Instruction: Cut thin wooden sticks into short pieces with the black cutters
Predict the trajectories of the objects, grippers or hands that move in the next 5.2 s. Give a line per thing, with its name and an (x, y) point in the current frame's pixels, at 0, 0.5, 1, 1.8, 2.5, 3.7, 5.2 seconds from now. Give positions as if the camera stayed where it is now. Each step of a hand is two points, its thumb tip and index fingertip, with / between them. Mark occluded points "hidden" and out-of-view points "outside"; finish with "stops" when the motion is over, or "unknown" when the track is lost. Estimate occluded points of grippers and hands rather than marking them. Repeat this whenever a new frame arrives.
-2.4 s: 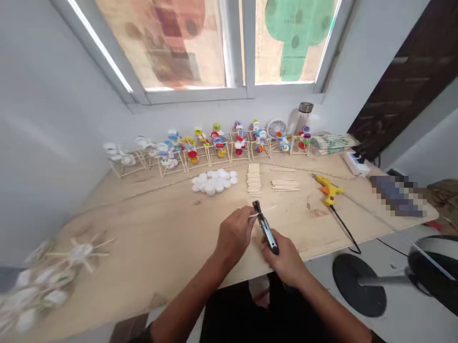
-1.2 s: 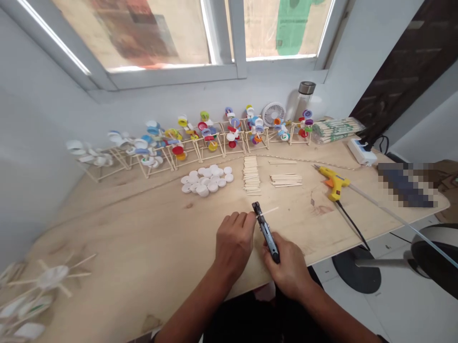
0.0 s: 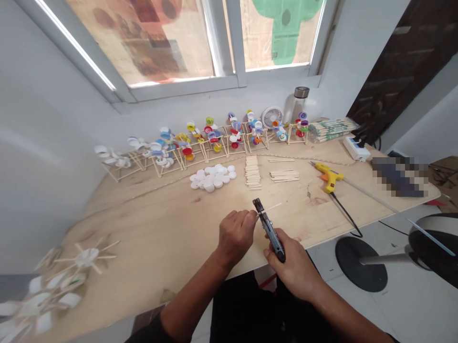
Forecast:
black cutters: (270, 231) (271, 235) (270, 237) (270, 241) (272, 242) (270, 238) (260, 212)
thin wooden stick: (268, 210) (267, 215) (267, 219) (265, 227) (267, 229) (266, 223) (254, 194)
short wooden stick: hidden hidden hidden hidden (248, 241) (250, 236) (241, 201)
left hand: (254, 218)/(256, 219) (253, 224)/(257, 222) (253, 228)/(256, 230) (252, 238)/(255, 240) (255, 240)/(256, 251) (251, 232)/(254, 237) (246, 199)/(245, 208)
right hand: (269, 252)/(266, 243) (271, 257)/(268, 251) (274, 256)/(272, 248) (278, 258)/(270, 241) (281, 257)/(270, 235) (273, 252)/(269, 239) (261, 223)/(262, 220)

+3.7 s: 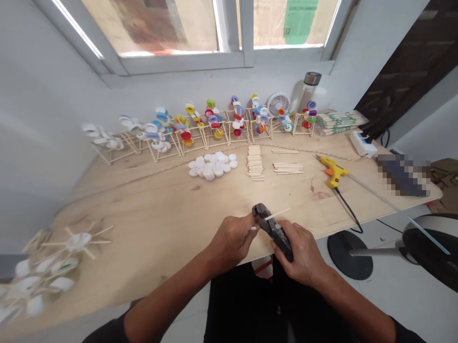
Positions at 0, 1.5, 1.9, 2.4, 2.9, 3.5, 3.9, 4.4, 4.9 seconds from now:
black cutters: (274, 232) (263, 204) (266, 202) (271, 218) (274, 229) (267, 221) (266, 217) (270, 230) (268, 228)
thin wooden stick: (273, 216) (259, 186) (262, 184) (268, 201) (273, 212) (264, 202) (263, 200) (265, 213) (263, 209)
short wooden stick: (255, 229) (245, 192) (248, 201) (253, 217) (247, 217) (244, 207) (250, 215) (244, 226) (246, 222)
left hand: (257, 225)/(259, 231) (250, 190)/(249, 200) (248, 194)/(251, 190) (256, 210)/(259, 211) (263, 221)/(262, 234) (257, 208)/(257, 220) (250, 209)/(253, 212) (254, 223)/(257, 231) (253, 220)/(254, 227)
right hand: (277, 245)/(273, 233) (264, 215)/(265, 213) (265, 214)/(267, 213) (273, 234)/(273, 230) (278, 246)/(276, 239) (267, 234)/(267, 231) (266, 233)/(264, 227) (270, 246)/(270, 240) (269, 243)/(270, 240)

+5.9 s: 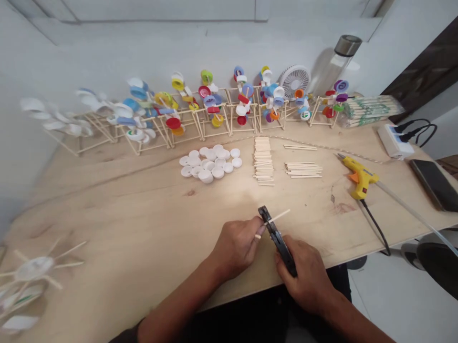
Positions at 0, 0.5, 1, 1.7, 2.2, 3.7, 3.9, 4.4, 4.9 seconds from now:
black cutters: (278, 241) (277, 247) (275, 250) (278, 243) (282, 256) (297, 296) (297, 295) (296, 286) (295, 278)
thin wooden stick: (273, 220) (269, 219) (267, 219) (273, 221) (279, 237) (291, 275) (292, 273) (296, 274) (291, 262)
short wooden stick: (258, 236) (253, 239) (250, 238) (260, 245) (264, 258) (264, 308) (260, 289) (265, 281) (266, 272)
left hand: (262, 231)/(263, 236) (256, 229)/(258, 238) (253, 228)/(255, 238) (261, 229)/(262, 230) (268, 249)/(268, 253) (278, 295)/(282, 301) (284, 289)/(284, 309) (289, 287)/(285, 306) (283, 273)/(283, 291)
right hand: (279, 257)/(280, 259) (280, 266)/(279, 260) (279, 270)/(276, 260) (282, 262)/(279, 261) (287, 280)/(280, 270) (302, 325)/(289, 295) (301, 324)/(289, 305) (299, 314)/(291, 308) (296, 306)/(286, 293)

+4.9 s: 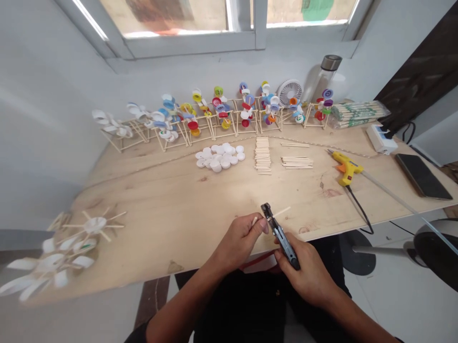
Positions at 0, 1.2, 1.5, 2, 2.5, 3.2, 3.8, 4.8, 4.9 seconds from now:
black cutters: (281, 236) (280, 232) (280, 232) (281, 235) (275, 222) (267, 213) (270, 208) (306, 216) (306, 217)
thin wooden stick: (274, 215) (272, 213) (274, 213) (277, 213) (271, 204) (279, 222) hidden hidden hidden
short wooden stick: (255, 221) (261, 225) (263, 224) (254, 214) (257, 211) (254, 202) (250, 201) hidden hidden
left hand: (267, 220)/(267, 236) (262, 222)/(264, 225) (261, 225)/(264, 226) (268, 217)/(269, 233) (263, 209)/(267, 217) (255, 200)/(257, 207) (254, 203)/(258, 205) (263, 181)/(262, 182) (263, 180)/(262, 181)
right hand: (280, 254)/(274, 248) (278, 248)/(275, 248) (278, 250)/(275, 247) (282, 251)/(276, 245) (278, 239)/(276, 234) (271, 226)/(271, 224) (272, 225)/(269, 197) (301, 232)/(293, 228) (301, 232)/(292, 225)

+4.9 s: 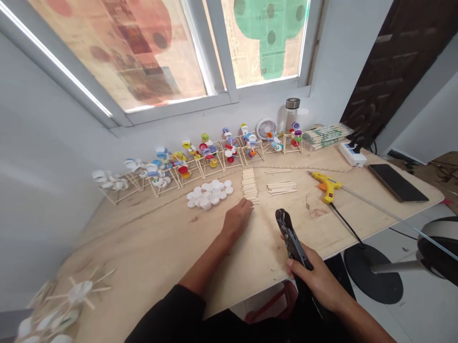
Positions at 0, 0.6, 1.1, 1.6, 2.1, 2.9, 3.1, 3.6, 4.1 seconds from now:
black cutters: (293, 243) (290, 243) (290, 243) (290, 244) (289, 243) (293, 240) (295, 242) (299, 240) (302, 240)
thin wooden stick: hidden hidden hidden hidden hidden hidden (284, 193) (286, 193) (268, 212)
left hand: (251, 210)/(251, 210) (252, 208)/(252, 208) (251, 205)/(252, 205) (251, 206)/(254, 209) (253, 210)/(256, 210) (257, 204)/(261, 204) (274, 197)/(273, 199) (280, 195)/(281, 197) (268, 214)/(270, 217)
right hand: (289, 260)/(281, 254) (286, 260)/(277, 249) (286, 258)/(278, 250) (286, 259)/(276, 241) (286, 259)/(277, 240) (287, 253)/(279, 236) (288, 253)/(281, 235) (292, 248)/(285, 232) (295, 249)/(288, 235)

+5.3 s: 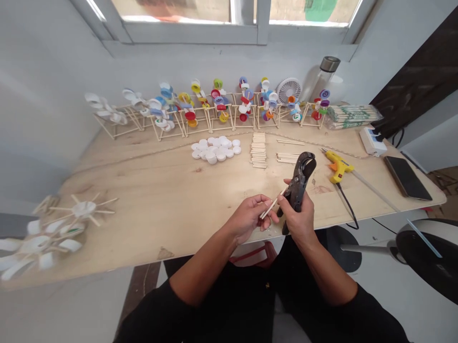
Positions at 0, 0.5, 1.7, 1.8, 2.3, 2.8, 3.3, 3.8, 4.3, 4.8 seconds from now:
black cutters: (298, 187) (300, 188) (301, 188) (300, 188) (301, 188) (297, 203) (280, 215) (277, 212) (274, 211) (272, 210)
short wooden stick: (266, 213) (268, 213) (269, 212) (269, 212) (269, 212) (249, 191) (260, 197) hidden hidden hidden
thin wooden stick: (274, 203) (277, 202) (277, 201) (277, 201) (277, 201) (264, 181) (275, 189) (279, 192) (278, 190) (273, 189)
left hand: (275, 201)/(272, 206) (277, 201)/(275, 208) (278, 203)/(273, 208) (279, 203)/(274, 207) (279, 206)/(274, 206) (262, 189)/(258, 193) (267, 198)/(265, 203) (268, 200)/(266, 207) (264, 199)/(264, 204) (260, 195)/(261, 200)
right hand: (282, 197)/(285, 183) (283, 196)/(287, 183) (282, 196)/(287, 183) (283, 196)/(288, 183) (284, 195)/(288, 182) (284, 216)/(282, 202) (280, 231)/(272, 213) (281, 226)/(276, 201) (279, 226)/(273, 208) (274, 223)/(272, 215)

